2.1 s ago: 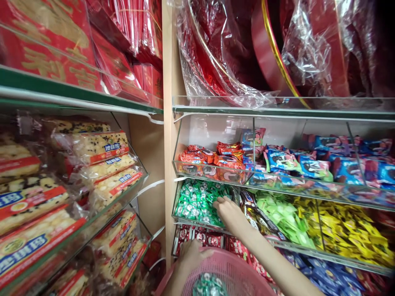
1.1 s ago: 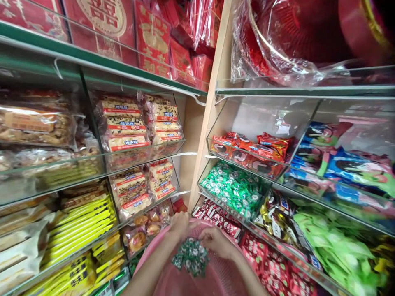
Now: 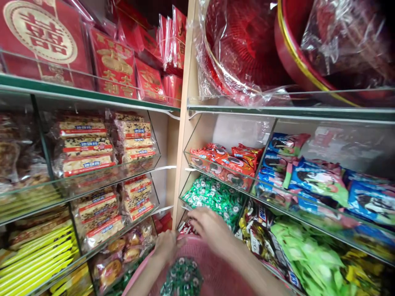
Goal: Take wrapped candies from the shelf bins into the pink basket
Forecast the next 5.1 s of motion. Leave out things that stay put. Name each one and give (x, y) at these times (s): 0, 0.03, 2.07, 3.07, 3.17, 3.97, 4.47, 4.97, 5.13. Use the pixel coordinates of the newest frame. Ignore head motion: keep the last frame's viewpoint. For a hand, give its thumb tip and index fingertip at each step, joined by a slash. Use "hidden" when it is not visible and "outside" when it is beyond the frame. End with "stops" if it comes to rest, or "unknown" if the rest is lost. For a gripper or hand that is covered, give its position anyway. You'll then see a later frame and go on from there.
pink plastic basket: (188, 273) (191, 272) (188, 293) (186, 292) (186, 287) (190, 282) (187, 281) (186, 278) (187, 274)
green wrapped candy: hidden hidden hidden hidden hidden (210, 206) (189, 247) hidden hidden
left hand: (184, 237)/(177, 238) (186, 237)/(178, 240) (182, 238)/(173, 244) (181, 239)/(172, 244) (180, 239)/(172, 242) (179, 231)/(171, 239) (179, 231)/(171, 237) stops
right hand: (194, 220)/(188, 221) (197, 212)/(192, 214) unknown

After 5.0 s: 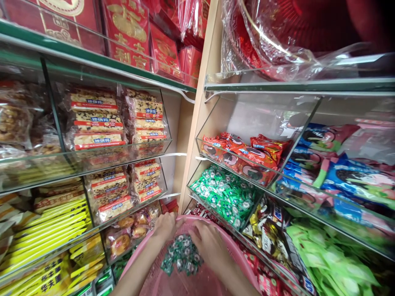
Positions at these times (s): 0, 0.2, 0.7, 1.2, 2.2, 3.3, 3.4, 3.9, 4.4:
pink plastic basket: (188, 261) (189, 258) (190, 255) (185, 266) (187, 275) (192, 268) (193, 269) (189, 273) (191, 267)
right hand: (195, 228)/(192, 227) (209, 203)/(203, 204) (218, 195)/(213, 187) (190, 239)/(186, 240) (196, 245)/(187, 248) (228, 194)/(220, 188) (216, 200)/(207, 192) (200, 257)/(193, 250) (207, 227)/(202, 228)

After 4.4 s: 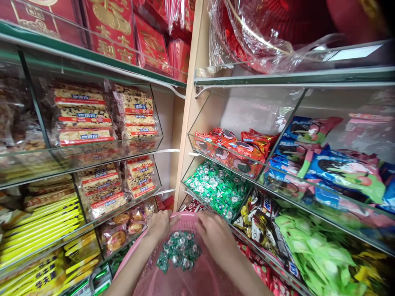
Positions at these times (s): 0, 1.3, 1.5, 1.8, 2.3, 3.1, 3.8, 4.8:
pink plastic basket: (185, 260) (181, 261) (181, 263) (180, 263) (181, 254) (181, 259) (180, 265) (181, 268)
right hand: (199, 220)/(195, 222) (184, 236)/(184, 229) (189, 240)/(188, 234) (189, 244)/(188, 244) (194, 217)/(192, 221) (229, 195)/(222, 196) (190, 240)/(186, 236) (194, 247)/(189, 242)

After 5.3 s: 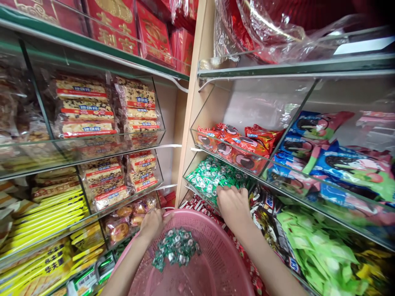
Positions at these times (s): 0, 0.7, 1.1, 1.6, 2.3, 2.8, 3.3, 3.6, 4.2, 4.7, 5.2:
green wrapped candy: hidden hidden (197, 211) (187, 235) hidden hidden hidden hidden hidden hidden hidden
right hand: (221, 195)/(219, 197) (223, 195)/(219, 189) (203, 207)/(197, 211) (188, 239)/(188, 234) (190, 250)/(190, 242) (188, 253)/(188, 252) (187, 247)/(185, 249) (203, 200)/(201, 201) (209, 196)/(207, 197) (183, 225)/(178, 230) (185, 223)/(178, 222)

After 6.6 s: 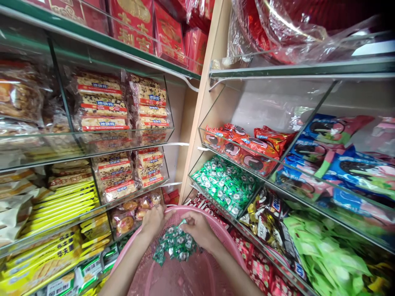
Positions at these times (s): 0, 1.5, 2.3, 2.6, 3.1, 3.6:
pink plastic basket: (181, 257) (186, 245) (184, 253) (183, 255) (182, 253) (186, 255)
right hand: (182, 226)/(180, 221) (218, 188)/(213, 177) (199, 199)/(192, 198) (190, 226)/(181, 228) (189, 233)/(180, 232) (209, 185)/(206, 181)

